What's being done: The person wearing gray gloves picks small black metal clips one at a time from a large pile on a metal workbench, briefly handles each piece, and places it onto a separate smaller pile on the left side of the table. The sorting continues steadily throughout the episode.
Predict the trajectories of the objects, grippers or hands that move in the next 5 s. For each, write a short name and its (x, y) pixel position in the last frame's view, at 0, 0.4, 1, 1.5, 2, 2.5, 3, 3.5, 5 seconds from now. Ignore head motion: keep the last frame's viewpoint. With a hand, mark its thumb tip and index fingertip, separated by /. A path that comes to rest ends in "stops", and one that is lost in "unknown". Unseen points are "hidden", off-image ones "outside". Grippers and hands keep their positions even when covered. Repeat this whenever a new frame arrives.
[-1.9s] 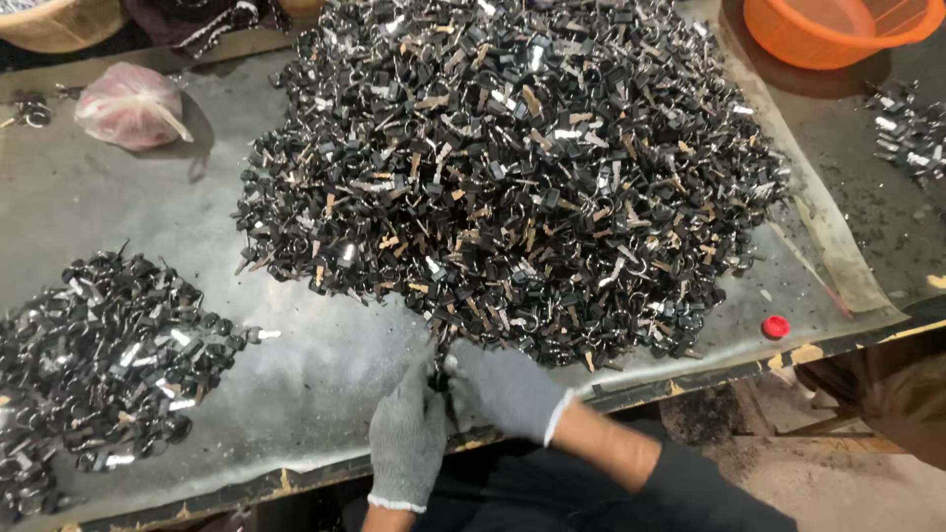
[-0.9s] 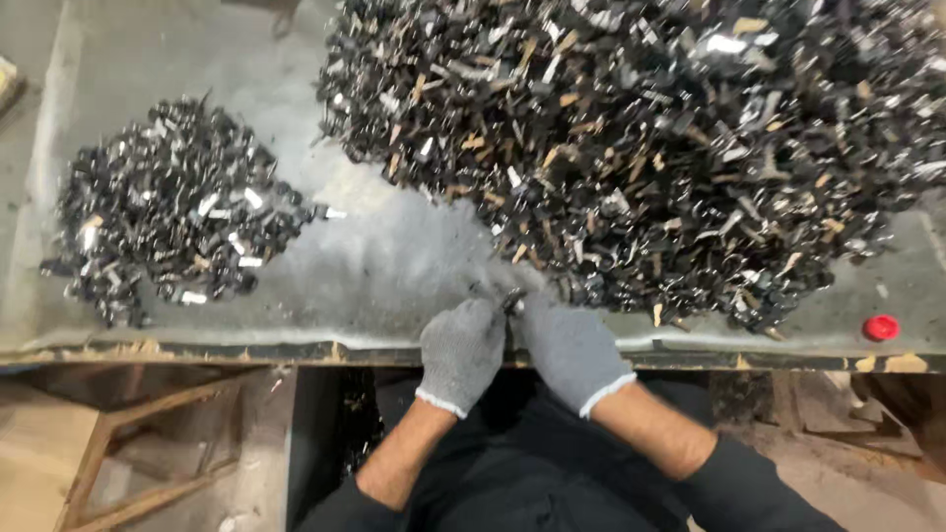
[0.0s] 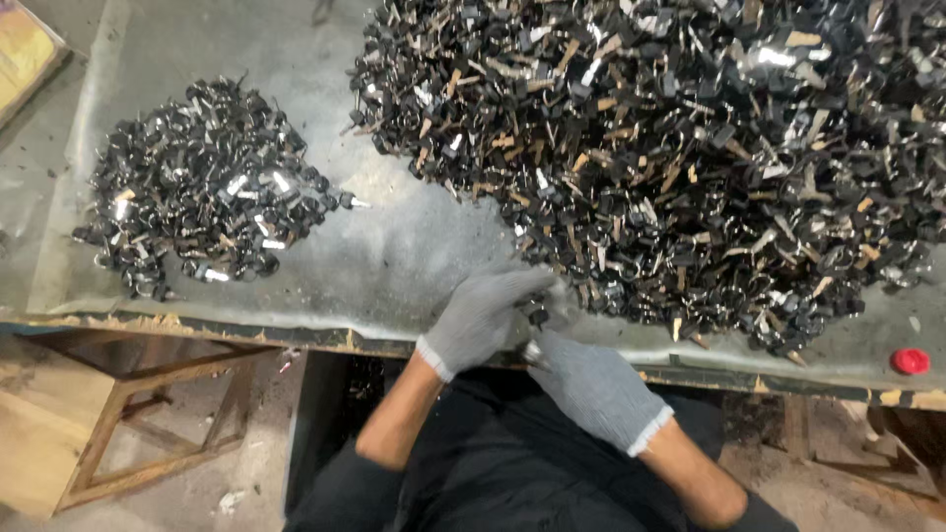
small metal hand tool: (532, 352) (553, 318) (535, 307) (534, 301) (531, 308) (533, 316) (539, 308) hidden (540, 307)
black-headed keys on ring: (535, 310) (534, 294) (527, 296) (528, 291) (531, 281) (529, 300) (480, 282) hidden hidden
left hand: (525, 303)/(553, 278) (518, 312)/(514, 288) (518, 313)/(523, 302) (514, 314)/(518, 303) (510, 313)/(519, 294) (514, 326)/(509, 319) (494, 296)/(487, 300) (567, 270)/(562, 262) (514, 312)/(520, 300)
right hand: (539, 371)/(545, 354) (548, 338)/(564, 294) (549, 313)/(560, 277) (541, 312)/(552, 295) (532, 331)/(541, 313) (548, 322)/(563, 313) (538, 331)/(547, 273) (544, 336)/(558, 323) (542, 331)/(549, 288)

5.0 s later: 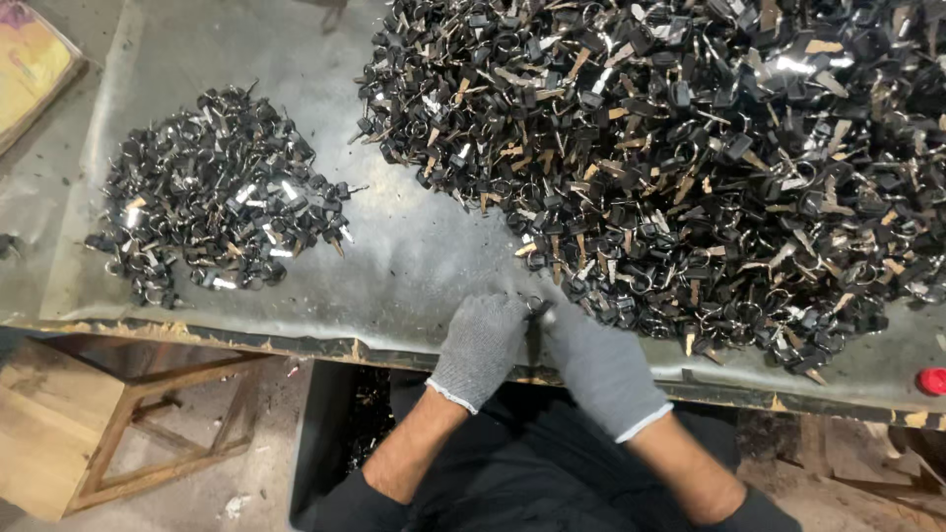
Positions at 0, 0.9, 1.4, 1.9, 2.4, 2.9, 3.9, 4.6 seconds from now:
left hand: (522, 321)/(528, 309) (531, 322)/(515, 304) (527, 312)/(527, 304) (526, 319)/(524, 312) (524, 322)/(524, 315) (522, 321)/(525, 299) (514, 325)/(529, 303) (522, 335)/(511, 340)
right hand: (550, 341)/(558, 298) (549, 347)/(561, 297) (556, 333)/(554, 285) (571, 322)/(567, 295) (566, 333)/(566, 321) (552, 341)/(555, 285) (550, 333)/(557, 323) (556, 345)/(562, 328)

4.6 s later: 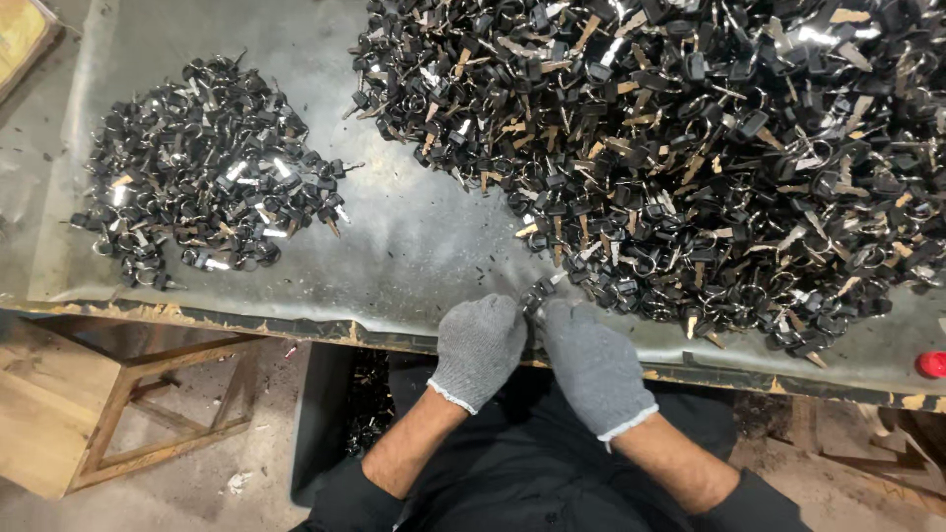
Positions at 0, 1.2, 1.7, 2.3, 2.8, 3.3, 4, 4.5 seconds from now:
black-headed keys on ring: hidden (575, 279) (530, 282) (531, 279) (533, 283) (529, 295) (532, 293) (525, 287)
left hand: (521, 317)/(510, 322) (572, 285)/(576, 262) (520, 307)/(519, 278) (517, 309)/(523, 285) (519, 310)/(521, 296) (512, 313)/(528, 291) (518, 323)/(510, 322) (515, 304)/(512, 297)
right hand: (555, 327)/(561, 310) (551, 333)/(564, 322) (554, 334)/(574, 287) (539, 321)/(556, 293) (554, 311)/(566, 273) (537, 322)/(544, 299) (543, 335)/(557, 319) (553, 336)/(556, 278)

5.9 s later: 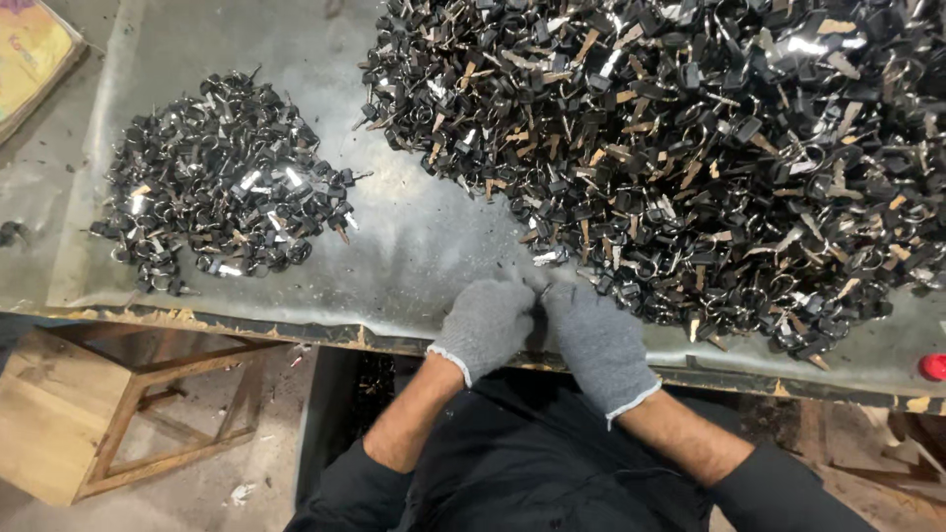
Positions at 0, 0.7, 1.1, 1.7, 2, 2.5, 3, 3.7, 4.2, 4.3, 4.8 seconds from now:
small metal hand tool: hidden (544, 312) (543, 310) (546, 308) (552, 294) (555, 291) (538, 320) (550, 318) (558, 316) (555, 307) (557, 307)
left hand: (527, 314)/(523, 311) (529, 318)/(521, 307) (523, 316)/(529, 301) (526, 319)/(531, 302) (520, 315)/(517, 294) (518, 316)/(516, 306) (523, 329)/(516, 327) (560, 264)/(566, 230) (530, 311)/(528, 277) (531, 310)/(522, 289) (527, 309)/(527, 303)
right hand: (569, 310)/(566, 290) (557, 330)/(567, 288) (552, 329)/(562, 318) (545, 331)/(564, 314) (561, 316)/(568, 282) (554, 314)/(574, 298) (546, 338)/(558, 329) (552, 343)/(561, 319) (559, 333)/(568, 297) (553, 323)/(563, 291) (568, 320)/(568, 303)

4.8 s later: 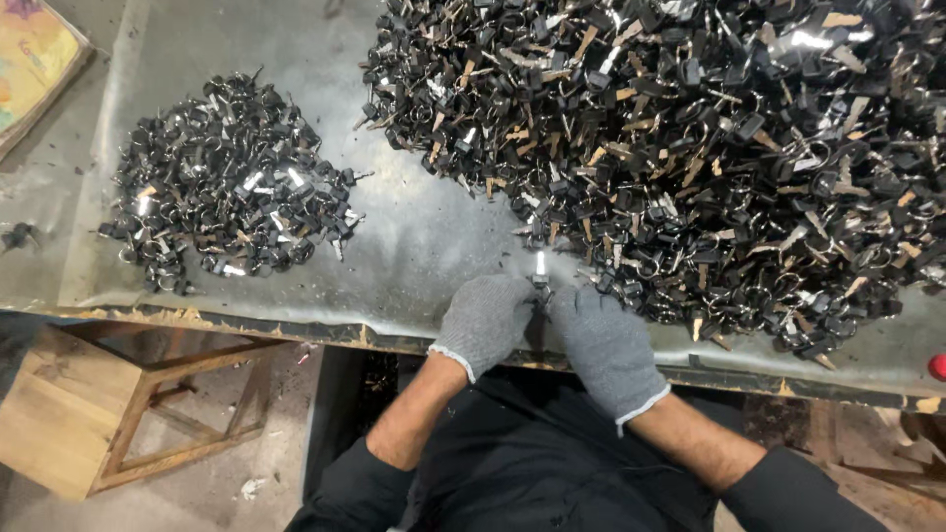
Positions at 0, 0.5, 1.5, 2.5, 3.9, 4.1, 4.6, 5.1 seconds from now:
right hand: (571, 317)/(571, 301) (561, 323)/(570, 298) (551, 315)/(565, 301) (555, 328)/(558, 301) (569, 327)/(584, 318) (542, 327)/(555, 316) (561, 308)/(571, 303) (534, 324)/(546, 309)

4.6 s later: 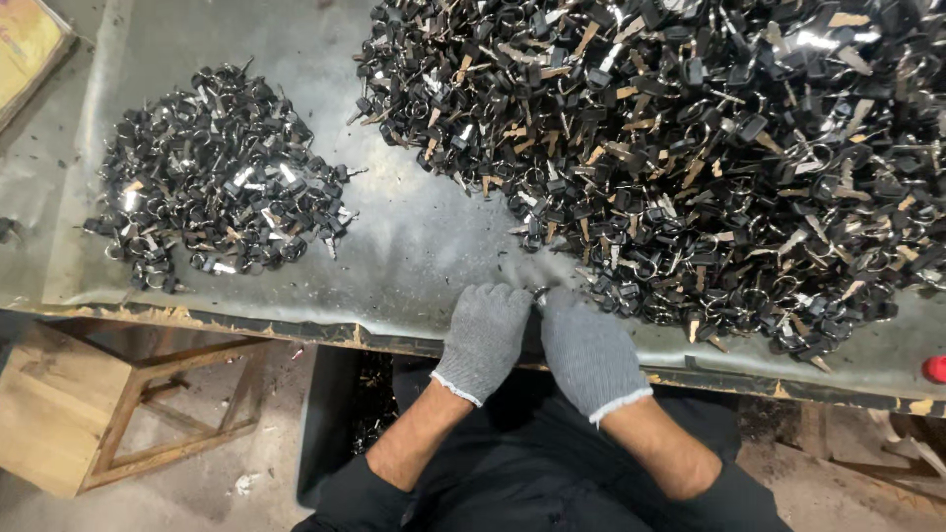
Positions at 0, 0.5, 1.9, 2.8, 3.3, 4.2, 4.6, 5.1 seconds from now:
left hand: (520, 313)/(520, 305) (513, 312)/(522, 282) (525, 323)/(517, 328) (538, 242)/(528, 229) (547, 295)/(550, 277) (529, 309)/(524, 288) (530, 308)/(522, 297) (525, 302)/(528, 299)
right hand: (557, 308)/(568, 303) (530, 323)/(542, 308) (550, 332)/(552, 320) (546, 320)/(557, 276) (568, 351)/(574, 326) (549, 324)/(562, 293) (559, 329)/(559, 270) (547, 312)/(551, 292)

